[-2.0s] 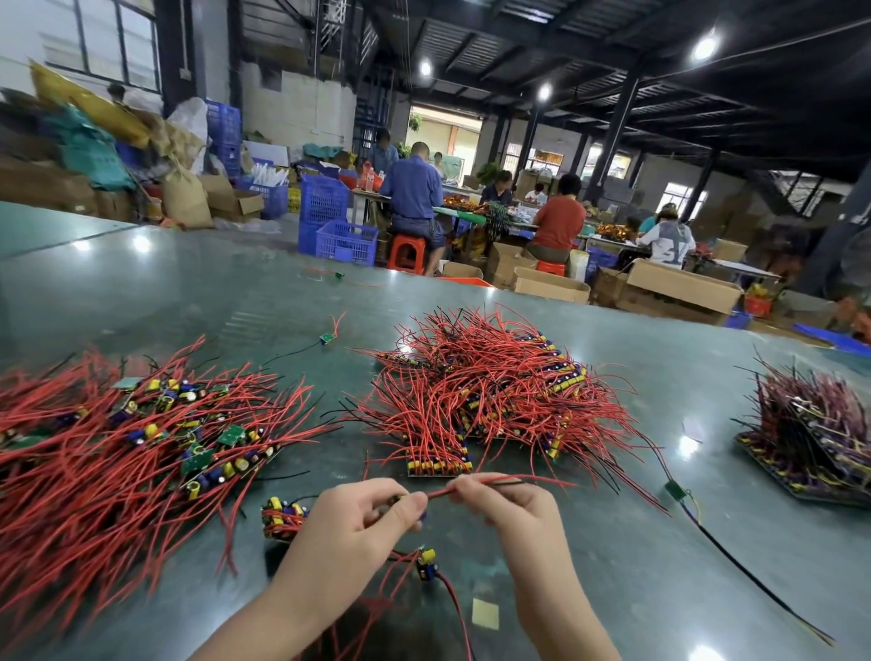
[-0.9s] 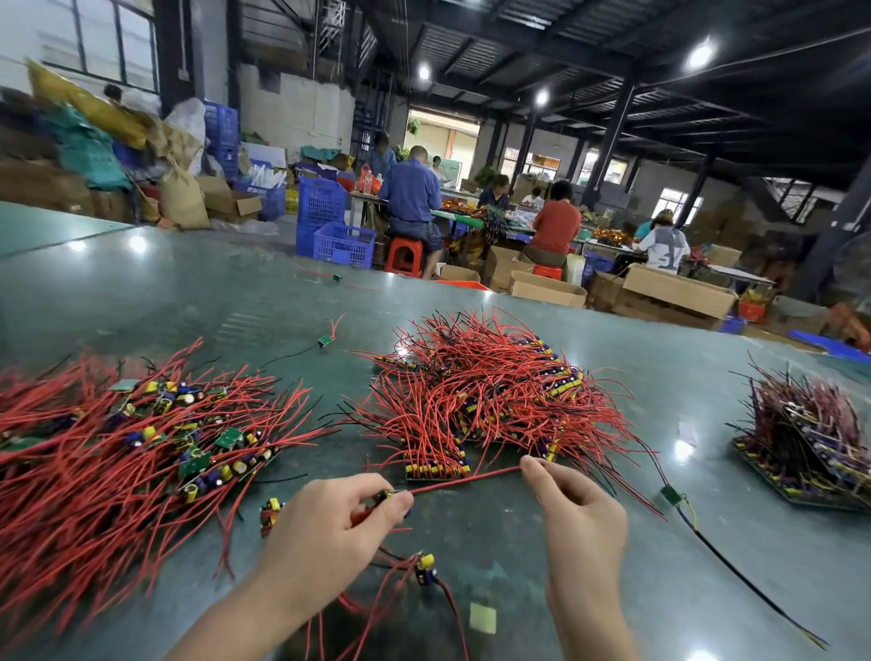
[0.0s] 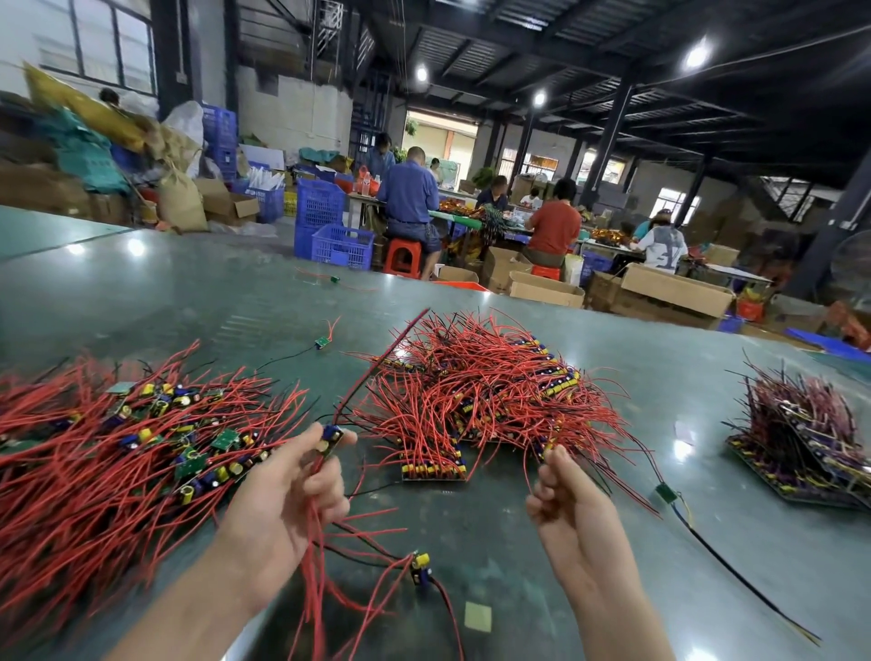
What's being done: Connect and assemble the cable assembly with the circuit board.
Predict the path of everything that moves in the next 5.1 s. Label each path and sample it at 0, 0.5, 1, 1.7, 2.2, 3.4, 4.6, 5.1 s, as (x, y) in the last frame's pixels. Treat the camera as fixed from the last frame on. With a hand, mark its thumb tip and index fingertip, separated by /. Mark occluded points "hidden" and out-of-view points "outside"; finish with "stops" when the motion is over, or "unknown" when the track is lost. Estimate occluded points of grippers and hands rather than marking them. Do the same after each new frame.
small circuit board with red and black wires: (329, 438) (349, 430) (432, 515) (421, 508) (413, 510) (407, 520) (411, 527) (261, 411)
left hand: (326, 428)/(359, 443) (359, 459)/(360, 432) (424, 532)/(432, 507) (421, 498)/(432, 532) (434, 502)/(431, 538) (426, 513)/(418, 547) (428, 525)/(427, 565) (269, 412)/(262, 416)
right hand: (547, 447)/(537, 455) (421, 481)/(396, 512) (436, 471)/(409, 479) (424, 496)/(429, 503) (444, 486)/(445, 489) (512, 464)/(506, 467) (540, 455)/(535, 458) (549, 458)/(517, 456)

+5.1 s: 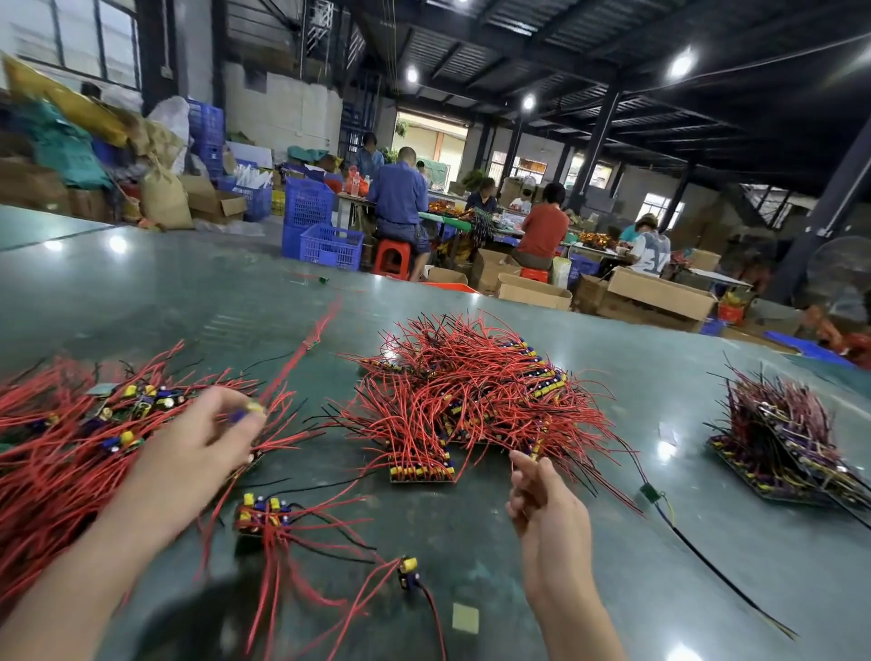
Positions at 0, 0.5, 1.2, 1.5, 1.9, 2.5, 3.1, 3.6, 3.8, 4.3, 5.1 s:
small circuit board with red and black wires: (408, 572) (408, 572) (496, 470) (440, 506) (413, 523) (404, 537) (400, 543) (406, 541) (404, 546) (399, 533) (384, 534)
strip of joined circuit boards with wires: (264, 515) (299, 518) (335, 522) (327, 524) (314, 529) stops
left hand: (256, 414)/(248, 418) (295, 464)/(296, 467) (347, 509)/(363, 504) (383, 501)/(404, 508) (425, 527)/(433, 515) (399, 522)/(419, 545) (409, 519)/(429, 551) (412, 520)/(426, 556) (411, 503)/(424, 553) (412, 502)/(410, 561) (414, 512)/(385, 547)
right hand: (537, 459)/(506, 457) (406, 542)/(400, 526) (496, 467)/(494, 460) (432, 496)/(429, 487) (407, 503)/(408, 502) (411, 509)/(404, 508) (412, 501)/(410, 471) (442, 488)/(440, 458) (429, 481)/(422, 459) (421, 491)/(420, 493) (481, 473)/(481, 468)

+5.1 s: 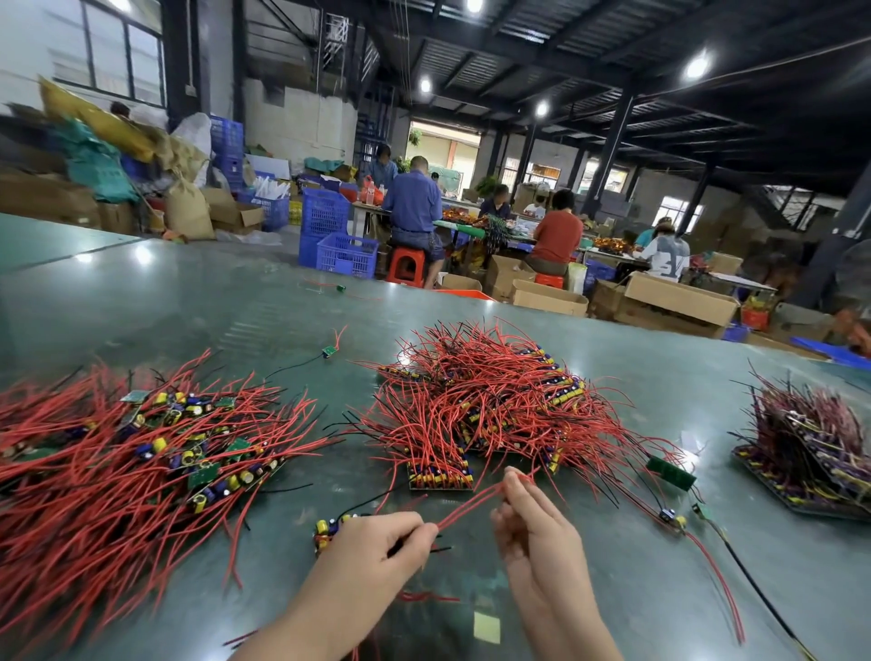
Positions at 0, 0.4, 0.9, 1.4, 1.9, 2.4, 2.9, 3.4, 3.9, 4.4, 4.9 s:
small circuit board with red and black wires: (406, 541) (383, 524) (370, 518) (373, 475) (394, 477) (449, 524) (425, 535) (398, 538) (374, 535) hidden hidden
strip of joined circuit boards with wires: (331, 532) (331, 532) (331, 532) (331, 532) (331, 532) (331, 532) (331, 532) (331, 532) (331, 532) (331, 532) (354, 541)
left hand: (434, 520)/(407, 554) (413, 507)/(383, 536) (398, 497)/(363, 528) (373, 469)/(397, 457) (400, 511)/(407, 468) (445, 515)/(459, 523) (444, 532)/(444, 556) (408, 537)/(412, 563) (393, 538)/(397, 561) (271, 450)/(253, 402) (384, 555)/(372, 523)
right hand: (500, 482)/(500, 477) (519, 467)/(507, 472) (514, 471)/(511, 487) (518, 469)/(500, 458) (421, 499)/(393, 481) (443, 498)/(433, 505) (458, 501)/(439, 495) (505, 480)/(485, 489) (514, 469)/(500, 489) (525, 466)/(491, 468) (462, 493)/(435, 504)

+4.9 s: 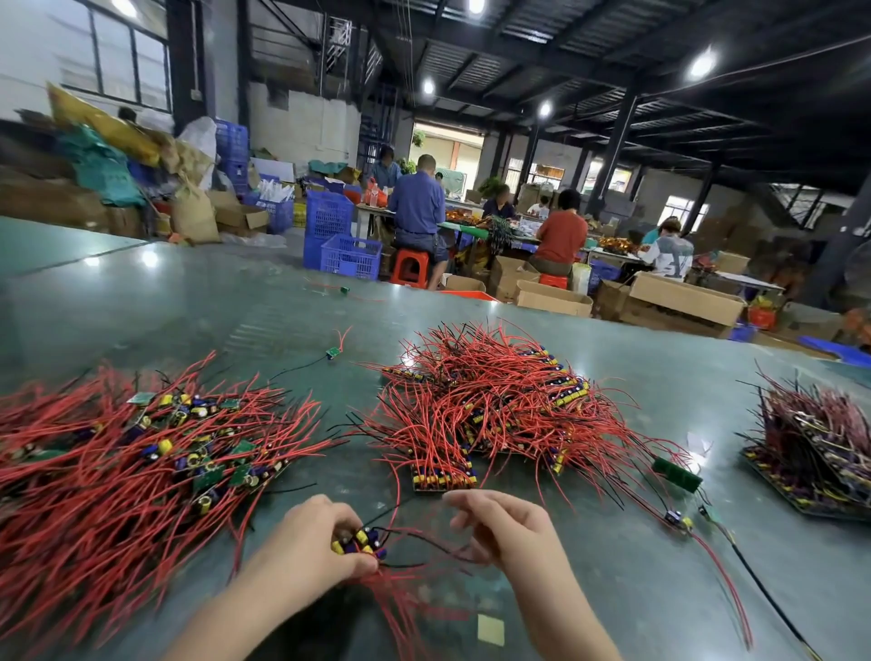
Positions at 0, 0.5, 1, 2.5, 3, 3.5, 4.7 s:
strip of joined circuit boards with wires: (358, 542) (393, 518) (418, 506) (422, 522) (424, 529) (421, 525) hidden
left hand: (389, 556)/(376, 524) (398, 539)/(414, 507) (414, 539)/(416, 515) (426, 539)/(424, 529) (422, 542)/(422, 531) (416, 527)/(418, 522) (438, 533)/(454, 526)
right hand: (466, 494)/(439, 505) (412, 569)/(404, 547) (417, 531)/(425, 508) (415, 536)/(425, 507) (418, 548)/(415, 537) (421, 547)/(410, 545) (450, 514)/(443, 513)

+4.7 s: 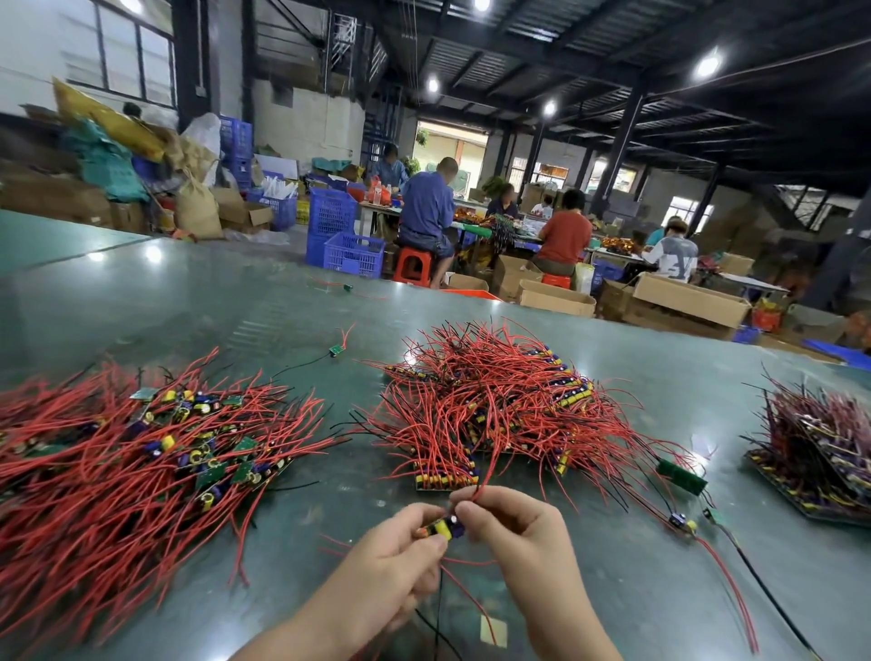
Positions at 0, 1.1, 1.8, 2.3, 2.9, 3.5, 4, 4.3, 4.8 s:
small circuit board with red and black wires: (444, 527) (415, 525) (375, 526) (371, 522) (375, 528) (379, 526) (342, 436) (377, 458) (443, 526)
left hand: (441, 533)/(458, 526) (443, 519)/(440, 555) (419, 520)/(397, 535) (419, 508)/(385, 530) (421, 508)/(380, 545) (429, 511)/(392, 520) (336, 440)/(361, 420) (380, 490)/(370, 463) (425, 525)/(440, 503)
right hand: (454, 514)/(446, 512) (449, 495)/(453, 516) (463, 491)/(466, 513) (496, 484)/(495, 508) (503, 476)/(518, 512) (518, 474)/(539, 516) (511, 474)/(511, 469) (430, 498)/(406, 510) (446, 501)/(457, 521)

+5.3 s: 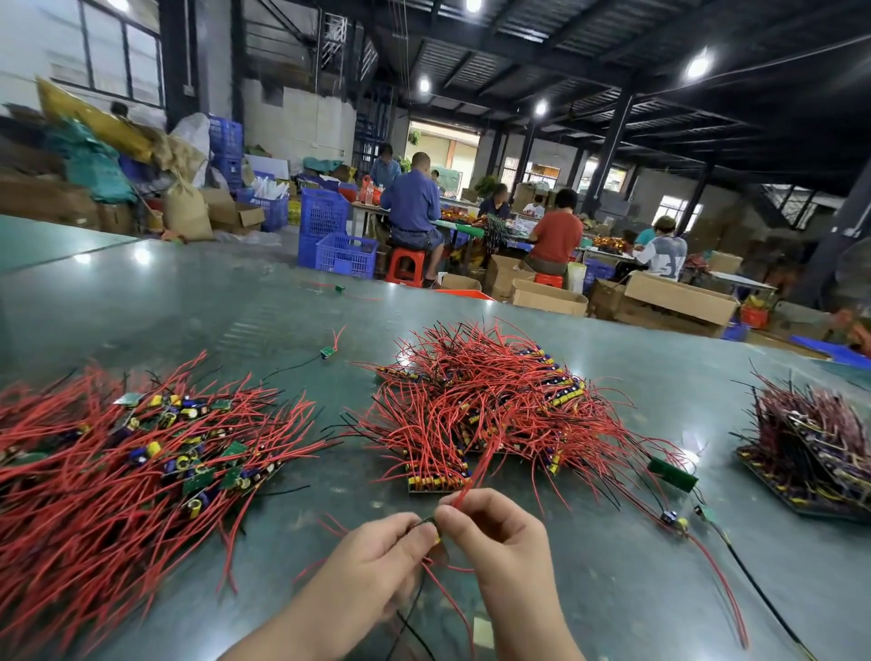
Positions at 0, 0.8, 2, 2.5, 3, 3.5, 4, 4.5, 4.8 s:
small circuit board with red and black wires: (427, 529) (422, 524) (358, 503) (358, 508) (382, 506) (377, 520) (385, 531) (392, 528) (398, 532)
left hand: (441, 511)/(437, 548) (418, 508)/(429, 556) (373, 505)/(371, 502) (368, 511)/(348, 524) (393, 512)/(387, 530) (385, 496)/(383, 552) (410, 517)/(393, 568) (410, 518)/(398, 564) (410, 516)/(402, 566)
right hand: (426, 517)/(433, 524) (486, 483)/(487, 482) (485, 529)/(475, 525) (496, 500)/(487, 505) (529, 465)/(522, 464) (473, 483)/(440, 474) (518, 471)/(506, 463) (527, 473)/(528, 504) (534, 470)/(523, 486)

